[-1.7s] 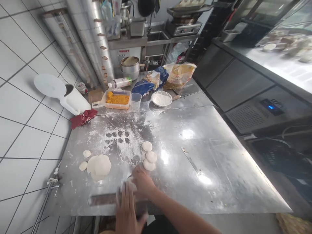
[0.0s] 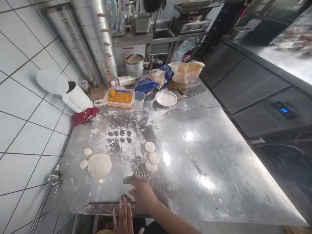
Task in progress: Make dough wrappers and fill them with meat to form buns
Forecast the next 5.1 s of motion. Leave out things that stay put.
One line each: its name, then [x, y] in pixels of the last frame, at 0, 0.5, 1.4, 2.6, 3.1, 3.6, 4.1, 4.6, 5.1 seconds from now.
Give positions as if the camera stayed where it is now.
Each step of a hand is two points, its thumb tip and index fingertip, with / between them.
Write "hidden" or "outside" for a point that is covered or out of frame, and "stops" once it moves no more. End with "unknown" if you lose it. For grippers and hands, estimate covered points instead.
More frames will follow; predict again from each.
dark wooden rolling pin: [122, 209] [119, 203] [114, 204] [123, 204] [124, 187] [127, 200] [126, 212] [119, 207] [116, 203]
round dough piece: [116, 180] [98, 175] [98, 175] [98, 175] [98, 175] [98, 175] [98, 175] [98, 175] hidden
round dough piece: [154, 158] [150, 157] hidden [134, 192] [134, 188] [134, 184] [140, 193] [132, 193] [98, 175]
left hand: [139, 221]/[130, 205] [133, 205]/[126, 191] [130, 205]/[122, 190] [142, 209]/[132, 189] [145, 203]/[136, 183] [148, 213]/[137, 190] [149, 218]/[140, 197] [133, 215]/[123, 200] [129, 203]/[121, 187]

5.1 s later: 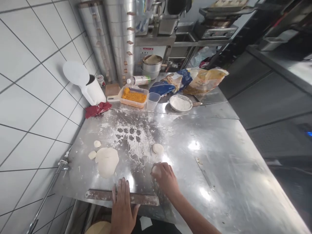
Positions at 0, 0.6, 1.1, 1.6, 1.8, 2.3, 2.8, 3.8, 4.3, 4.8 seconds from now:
dark wooden rolling pin: [122, 198] [121, 197] [124, 201] [131, 204] [131, 194] [135, 184] [136, 207] [125, 203] [125, 197] [124, 197]
round dough piece: [156, 171] [157, 176] [159, 180] [142, 188] [145, 188] [148, 190] [150, 192] [123, 180] [106, 167] [106, 167]
round dough piece: [158, 149] [158, 149] [158, 149] [158, 149] [158, 149] [158, 149] [158, 149] [158, 149] [164, 168] hidden
left hand: [134, 200]/[129, 183] [135, 199]/[130, 182] [144, 211]/[142, 194] [151, 212]/[141, 189] [152, 208]/[144, 185] [157, 204]/[148, 181] [162, 219]/[153, 194] [142, 212]/[135, 196] [141, 200]/[134, 183] [142, 199]/[135, 184]
right hand: [156, 172]/[155, 166] [148, 167]/[156, 154] [160, 181]/[160, 176] [149, 186]/[145, 185] [151, 186]/[146, 183] [152, 181]/[150, 183] [159, 184]/[155, 186] [136, 178]/[134, 176] [163, 167]/[161, 161] [154, 166]/[159, 152]

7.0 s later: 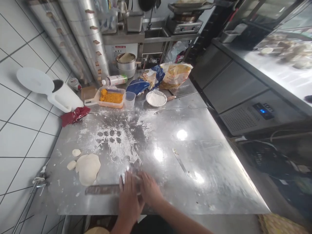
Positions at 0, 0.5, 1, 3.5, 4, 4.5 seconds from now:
dark wooden rolling pin: [120, 189] [124, 186] [129, 206] [5, 193] [15, 184] hidden
round dough piece: [137, 182] [140, 185] [142, 187] hidden hidden hidden
left hand: [144, 199]/[134, 181] [147, 201]/[138, 180] [149, 211]/[141, 191] [64, 167]/[67, 161] unknown
right hand: [142, 180]/[137, 176] [142, 178]/[139, 180] [148, 180]/[143, 178] unknown

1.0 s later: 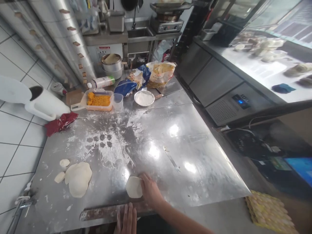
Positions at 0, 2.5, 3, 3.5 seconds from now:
dark wooden rolling pin: [118, 211] outside outside hidden
round dough piece: [135, 187] hidden hidden outside
left hand: [143, 210]/[134, 192] [51, 177]/[54, 170] unknown

